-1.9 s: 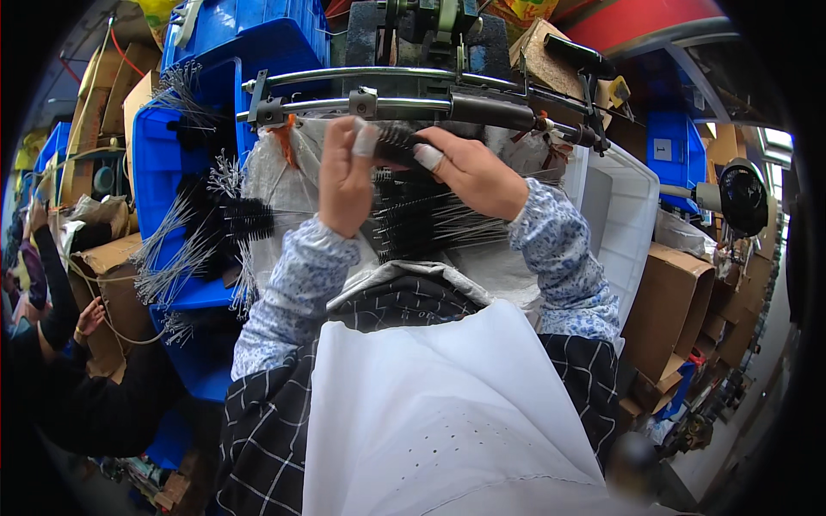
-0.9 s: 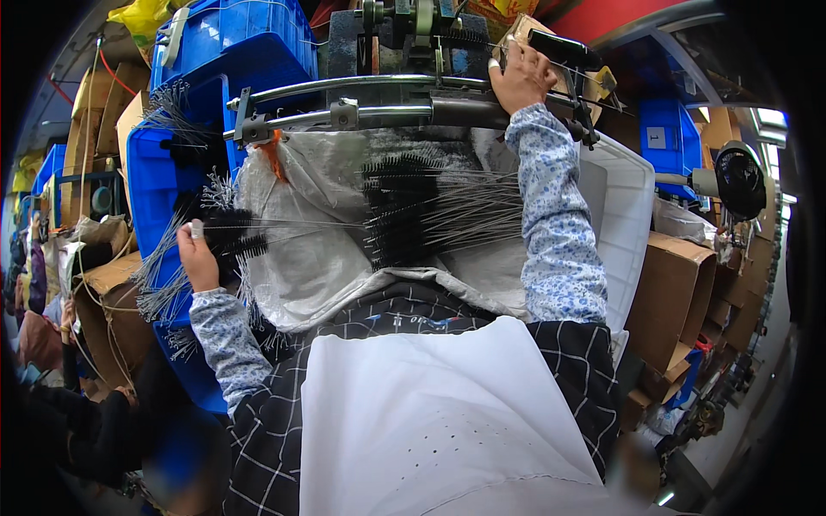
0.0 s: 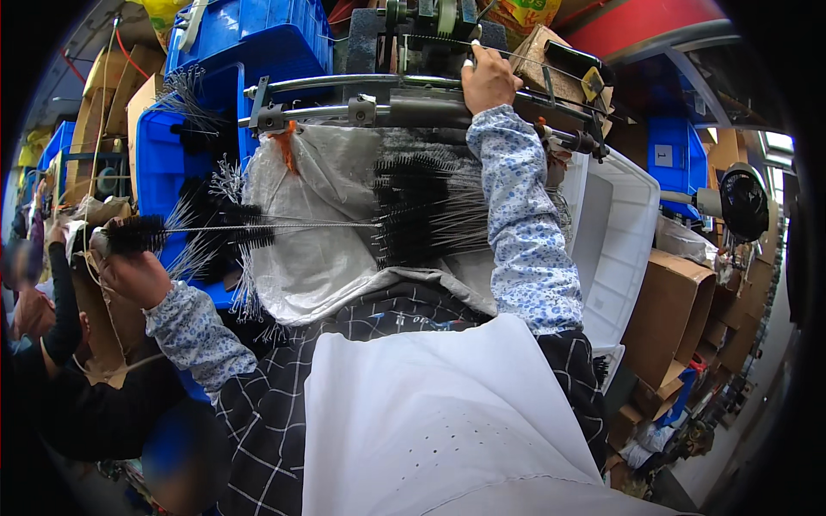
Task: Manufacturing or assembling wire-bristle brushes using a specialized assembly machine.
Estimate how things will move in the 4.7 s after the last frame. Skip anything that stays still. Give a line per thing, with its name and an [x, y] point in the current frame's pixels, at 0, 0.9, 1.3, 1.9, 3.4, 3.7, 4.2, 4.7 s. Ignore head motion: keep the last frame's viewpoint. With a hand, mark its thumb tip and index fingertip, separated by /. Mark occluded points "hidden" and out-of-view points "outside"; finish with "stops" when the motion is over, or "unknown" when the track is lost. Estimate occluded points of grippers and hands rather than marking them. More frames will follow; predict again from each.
black wire-handled brush: [217, 228] [434, 150] [531, 85] [535, 89] [510, 55] [490, 48] [550, 66] hidden
black wire-handled brush: [266, 237] [266, 237] [266, 237] [269, 239] [210, 235] [223, 211] [236, 163] [375, 152]
sliding metal machine carriage: [429, 112] [481, 115] [481, 115] [481, 115] [454, 113] [417, 110] [488, 117] [488, 117]
left hand: [116, 236]/[98, 230] [370, 127]/[377, 126] [228, 208]/[224, 204] [232, 243]/[231, 250] [102, 267]/[97, 255] [118, 246]/[105, 239] [133, 195]/[126, 184] [307, 120]/[317, 117]
right hand: [472, 64]/[478, 46] [469, 157]/[462, 136] [501, 70]/[498, 55] [497, 63]/[490, 47] [494, 67]/[501, 50] [461, 62]/[466, 45] [538, 62]/[541, 55] [508, 143]/[492, 128]

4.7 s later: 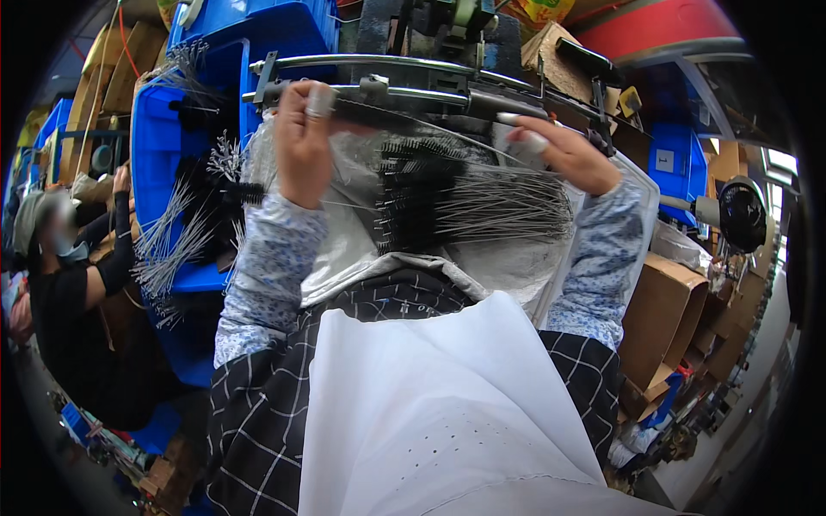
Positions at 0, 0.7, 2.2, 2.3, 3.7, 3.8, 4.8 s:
black wire-handled brush: [394, 133] [549, 90] [505, 41] [511, 43] hidden hidden hidden
black wire-handled brush: [263, 195] [282, 199] [226, 205] [238, 199] [555, 90] [556, 90] [556, 63]
sliding metal machine carriage: [503, 107] [503, 107] [426, 96] [433, 94] [498, 109] [498, 109] [488, 105]
left hand: [322, 96]/[332, 95] [220, 189]/[217, 189] [129, 210]/[108, 204] [140, 192]/[129, 184] [297, 158]/[289, 150] [289, 160]/[281, 153] [282, 165]/[278, 163]
right hand: [522, 136]/[506, 120] [515, 60]/[513, 45] [478, 51]/[485, 38] [483, 54]/[488, 39] [520, 64]/[517, 47] [518, 63]/[515, 46] [526, 69]/[536, 53]

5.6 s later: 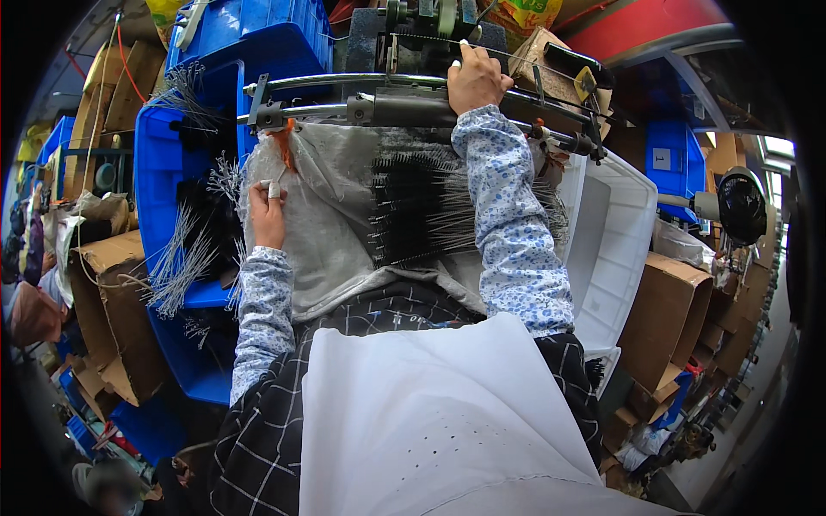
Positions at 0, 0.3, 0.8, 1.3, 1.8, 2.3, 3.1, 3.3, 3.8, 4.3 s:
black wire-handled brush: [488, 49] [533, 67] [589, 112] hidden hidden hidden hidden hidden hidden hidden
bundle of trimmed black brushes: [439, 209] [439, 209] [439, 209] [439, 209] [443, 203] [466, 211] [634, 322] [578, 297] [559, 274] [563, 271]
sliding metal machine carriage: [413, 108] [476, 117] [491, 121] stops
left hand: [275, 186]/[271, 185] [270, 187]/[268, 185] outside outside [598, 433]/[641, 418] [488, 223]/[474, 188] [622, 318]/[645, 316] [571, 298]/[594, 285] [551, 289]/[577, 271] [553, 279]/[573, 265]
right hand: [461, 65]/[467, 46] [509, 74]/[515, 57] [572, 108]/[567, 92] [492, 266]/[480, 268] [510, 226]/[497, 217] [510, 237]/[492, 220] [632, 318]/[647, 313] [587, 297]/[600, 292] [563, 276]/[579, 273] [568, 264]/[583, 266]

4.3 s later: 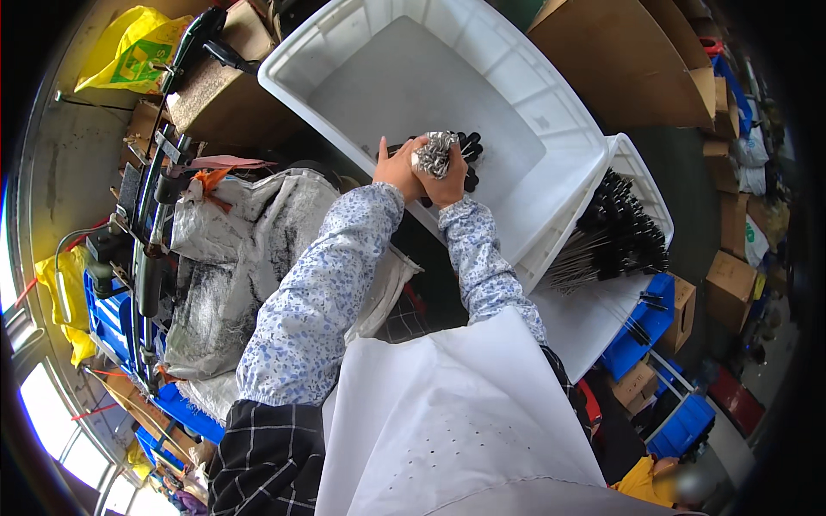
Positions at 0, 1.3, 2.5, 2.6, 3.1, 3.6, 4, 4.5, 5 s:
bundle of trimmed black brushes: [438, 159] [401, 59] hidden hidden hidden hidden hidden hidden hidden
large bundle of bushy black brushes: [246, 430] [246, 430] [246, 430] [246, 430] [246, 430] [246, 430] [246, 430] [247, 413] [263, 411]
air nozzle with thin hose: hidden hidden hidden hidden [281, 464] [287, 506] [232, 478] hidden hidden
left hand: [432, 183]/[434, 143] [414, 177]/[407, 163] [256, 447]/[255, 444] [269, 443]/[271, 444] [284, 454]/[278, 463] [290, 505]/[300, 512] [247, 481]/[236, 488] [255, 423]/[245, 429] [271, 431]/[259, 431]
right hand: [410, 164]/[432, 137] [470, 83]/[448, 91] [317, 102]/[302, 108] [264, 141]/[253, 150] [240, 221]/[235, 233] [252, 212]/[250, 219] [259, 220]/[259, 221] [260, 239]/[266, 231] [260, 238]/[267, 230]

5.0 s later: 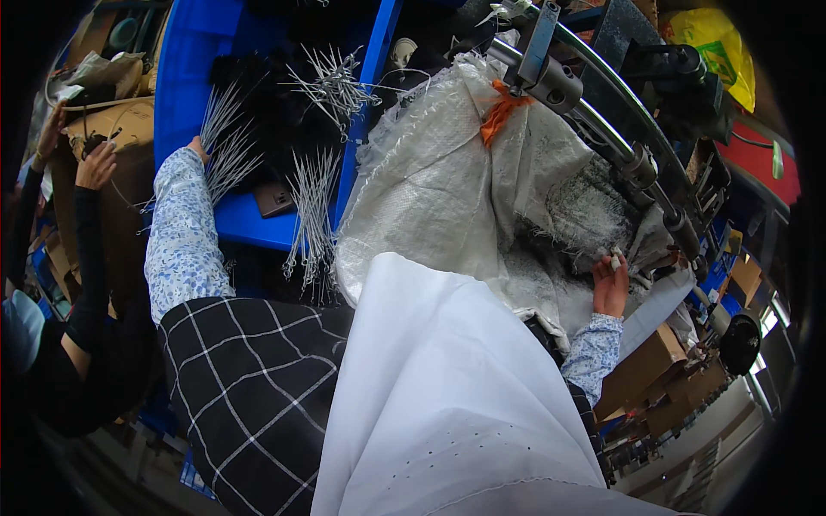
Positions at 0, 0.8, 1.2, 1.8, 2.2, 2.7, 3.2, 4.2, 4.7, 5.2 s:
large bundle of bushy black brushes: [232, 135] [228, 143] [223, 140] [172, 177] [147, 284] [315, 258] [428, 234] [417, 236] [416, 243] [452, 286]
left hand: [208, 161]/[192, 139] [215, 205]/[189, 157] [202, 205]/[185, 161] [165, 243]/[145, 202] [215, 333]/[184, 288] [393, 317]/[347, 240] [481, 271]/[463, 255] [253, 255]/[262, 234] [268, 182]/[269, 147] [329, 210]/[333, 153]
right hand: [622, 264]/[615, 252] [621, 262]/[613, 250] [619, 262]/[612, 250] [618, 258]/[615, 244] [447, 332]/[431, 276] [447, 329]/[446, 185] [549, 276]/[557, 174] [494, 284]/[522, 222] [494, 268]/[518, 238] [494, 280]/[507, 273]

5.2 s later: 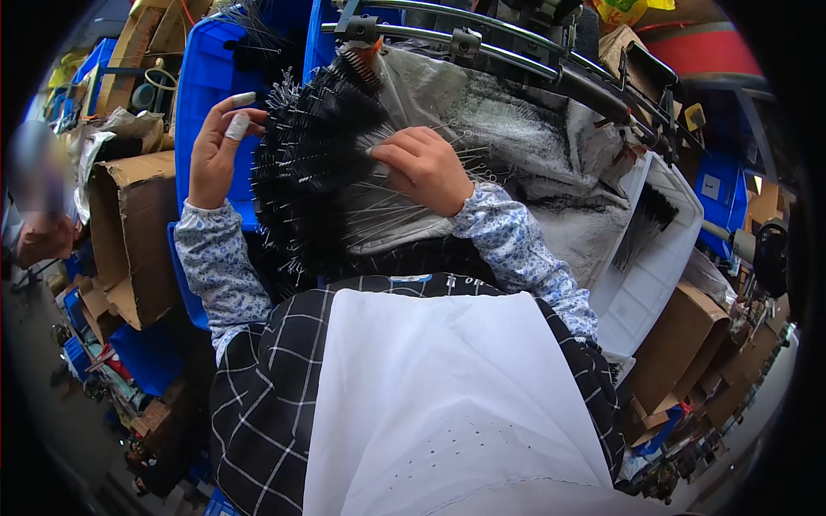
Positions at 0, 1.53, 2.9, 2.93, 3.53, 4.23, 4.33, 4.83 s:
large bundle of bushy black brushes: [342, 174] [372, 163] stops
black wire-handled brush: hidden [628, 82] [617, 47] [613, 42] [602, 36] [657, 85] [650, 105] hidden
black wire-handled brush: hidden [212, 163] [316, 132] [320, 132] [326, 130] [447, 76] [465, 79] [616, 95]
sliding metal machine carriage: [594, 93] [594, 93] [555, 69] [552, 67] [550, 62] [600, 85] stops
left hand: [243, 120]/[248, 100] [26, 188]/[33, 158] [154, 69]/[163, 54] [158, 66]/[167, 52] [173, 59]/[187, 42] outside outside [357, 61]/[353, 38]
right hand: [387, 172]/[380, 150] [596, 47]/[592, 33] [579, 43]/[588, 29] [576, 41]/[585, 28] [568, 38]/[578, 23] [650, 79]/[648, 68] [652, 116]/[646, 104] [581, 60]/[579, 50]

